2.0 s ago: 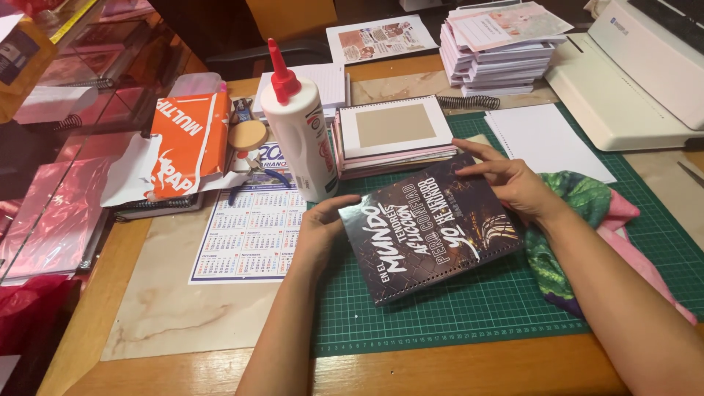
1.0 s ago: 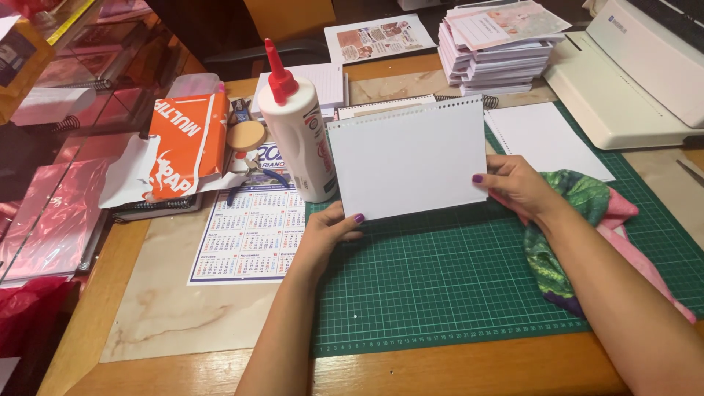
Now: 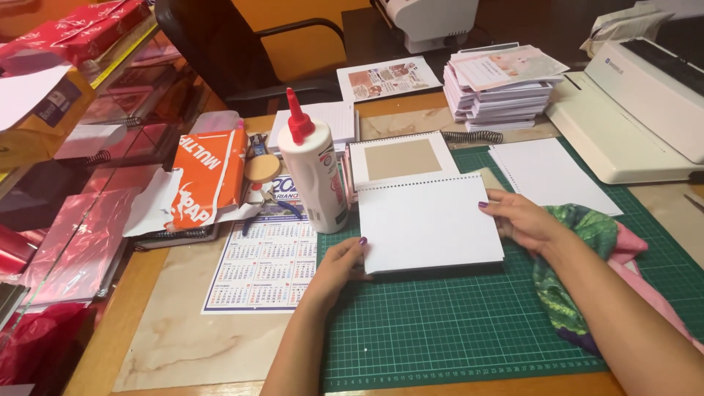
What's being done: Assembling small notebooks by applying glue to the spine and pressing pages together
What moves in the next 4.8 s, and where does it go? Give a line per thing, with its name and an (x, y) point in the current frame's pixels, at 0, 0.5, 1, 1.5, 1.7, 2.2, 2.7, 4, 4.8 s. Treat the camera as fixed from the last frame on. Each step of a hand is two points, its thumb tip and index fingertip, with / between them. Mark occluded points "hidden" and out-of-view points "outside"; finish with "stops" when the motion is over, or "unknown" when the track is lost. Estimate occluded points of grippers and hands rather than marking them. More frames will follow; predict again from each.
dark lettered notebook cover with white lining: (429, 223) (428, 232) (430, 239) (432, 244) (433, 243) (434, 235) (433, 218) (418, 160) (365, 112)
left hand: (366, 240)/(375, 247) (366, 244)/(371, 244) (368, 245)/(369, 256) (370, 248)/(376, 257) (370, 248)/(375, 256) (370, 243)/(379, 251) (411, 267)/(411, 266) (384, 250)/(394, 252) (387, 254)/(393, 263)
right hand: (479, 207)/(467, 194) (482, 202)/(467, 198) (483, 201)/(469, 199) (485, 202)/(471, 202) (485, 199)/(470, 199) (490, 196)/(475, 190) (489, 207)/(475, 175) (462, 187)/(446, 179) (399, 131)/(397, 128)

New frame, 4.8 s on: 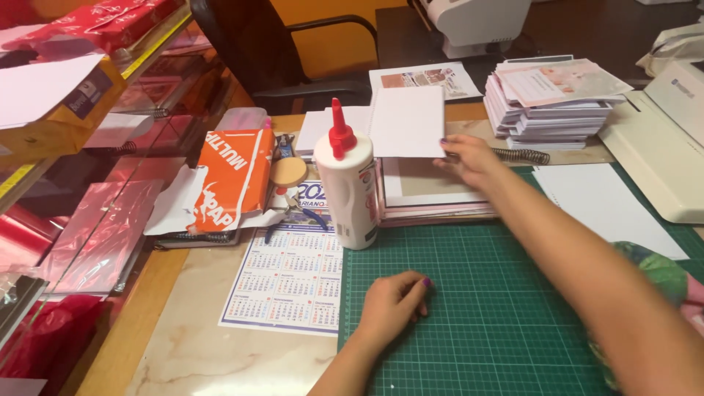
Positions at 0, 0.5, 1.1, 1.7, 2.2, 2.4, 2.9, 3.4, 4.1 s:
dark lettered notebook cover with white lining: (406, 122) (348, 118) (354, 125) stops
white-bordered cover with gray cardboard center: (429, 176) (429, 176) (433, 179) (471, 239) (465, 312) stops
green and pink cloth: (658, 280) (658, 280) (658, 280) (658, 280) (658, 280) (658, 280) outside outside outside
left hand: (426, 282)/(431, 293) (423, 287)/(430, 296) (422, 286)/(427, 298) (383, 261)/(396, 257) (443, 307)/(443, 276) (443, 321)/(440, 280) stops
right hand: (441, 145)/(439, 141) (372, 136)/(375, 130) (385, 169)/(393, 163) (450, 262)/(429, 238) (455, 359)/(449, 303) (556, 309)/(565, 249) (677, 299)/(647, 282) (595, 272)/(582, 243) (570, 247)/(573, 222)

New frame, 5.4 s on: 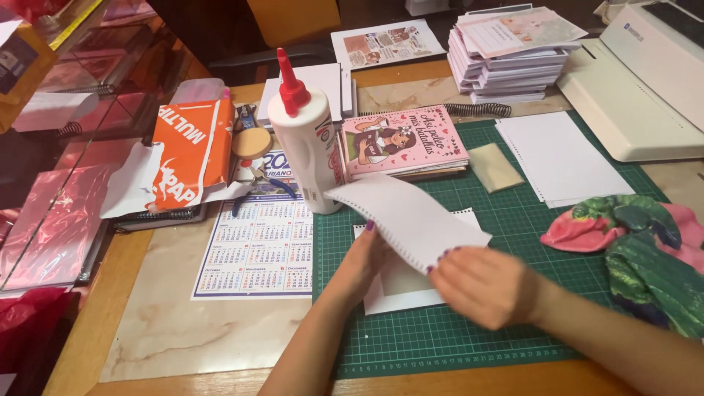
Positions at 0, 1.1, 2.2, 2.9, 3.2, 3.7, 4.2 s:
white-bordered cover with gray cardboard center: (412, 280) (412, 280) (412, 280) (444, 223) (443, 225) (451, 219) (453, 217)
white hole-punched sheet: (409, 222) (431, 212) (430, 256) (436, 237) stops
left hand: (378, 214)/(400, 205) (391, 237)/(398, 233) (390, 244)/(371, 203) (373, 223)/(353, 196) (370, 218)/(380, 211) (377, 223)/(381, 207) (376, 222)/(382, 206)
right hand: (432, 293)/(433, 281) (508, 159)/(486, 148) (492, 207)/(485, 191) (495, 208)/(493, 170) (495, 202)/(495, 180) stops

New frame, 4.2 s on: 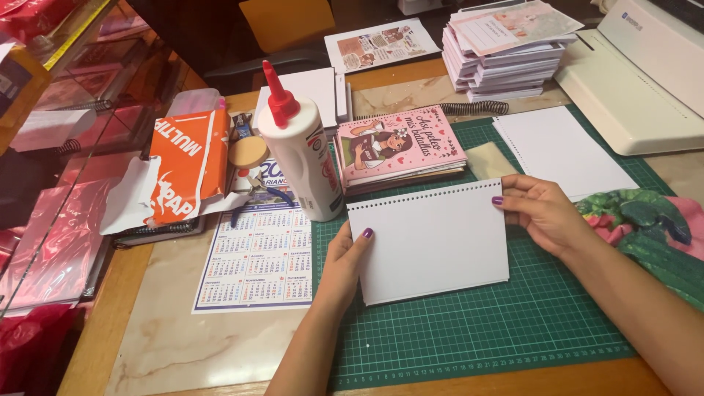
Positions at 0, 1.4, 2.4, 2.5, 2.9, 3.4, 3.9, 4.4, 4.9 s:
white-bordered cover with gray cardboard center: (429, 243) (431, 245) (428, 248) (428, 249) (433, 259) (421, 266) stops
white hole-punched sheet: (429, 240) (431, 242) (429, 244) (429, 246) (433, 254) (442, 237) (415, 157) (408, 161) (342, 156)
left hand: (369, 232)/(376, 214) (369, 232)/(374, 215) (370, 231)/(369, 216) (370, 231)/(369, 217) (368, 242)/(358, 219) (417, 284)/(401, 222) (413, 307)/(416, 254) (332, 215)/(291, 180) (336, 163)/(269, 134)
right hand: (496, 203)/(494, 186) (495, 204)/(492, 187) (485, 206)/(478, 193) (484, 207)/(476, 194) (480, 217)/(476, 196) (495, 193)/(491, 175) (460, 119)/(463, 110) (446, 127)/(450, 117) (410, 131)/(402, 138)

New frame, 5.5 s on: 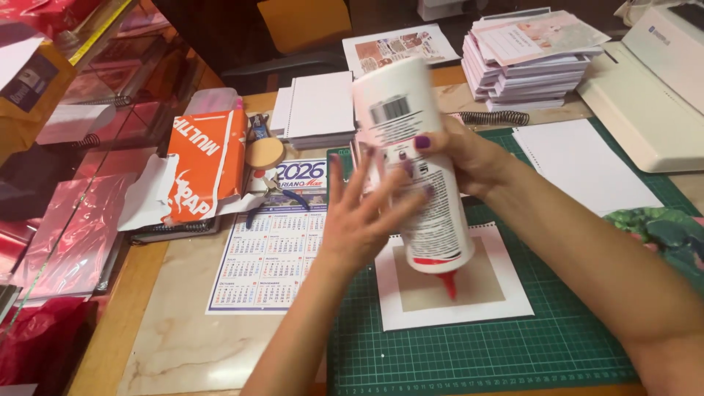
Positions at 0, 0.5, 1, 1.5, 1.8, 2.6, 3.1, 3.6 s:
white glue bottle with red nozzle: (412, 167) (491, 120) (474, 139) (435, 153) stops
left hand: (393, 201)/(429, 193) (456, 205)/(412, 129) (467, 324)/(474, 274) (466, 331)/(472, 281) stops
right hand: (407, 138)/(383, 130) (472, 119)/(528, 80) (472, 129)/(514, 92) (419, 149)/(473, 101) (410, 153)/(469, 100) (413, 148)/(466, 102) stops

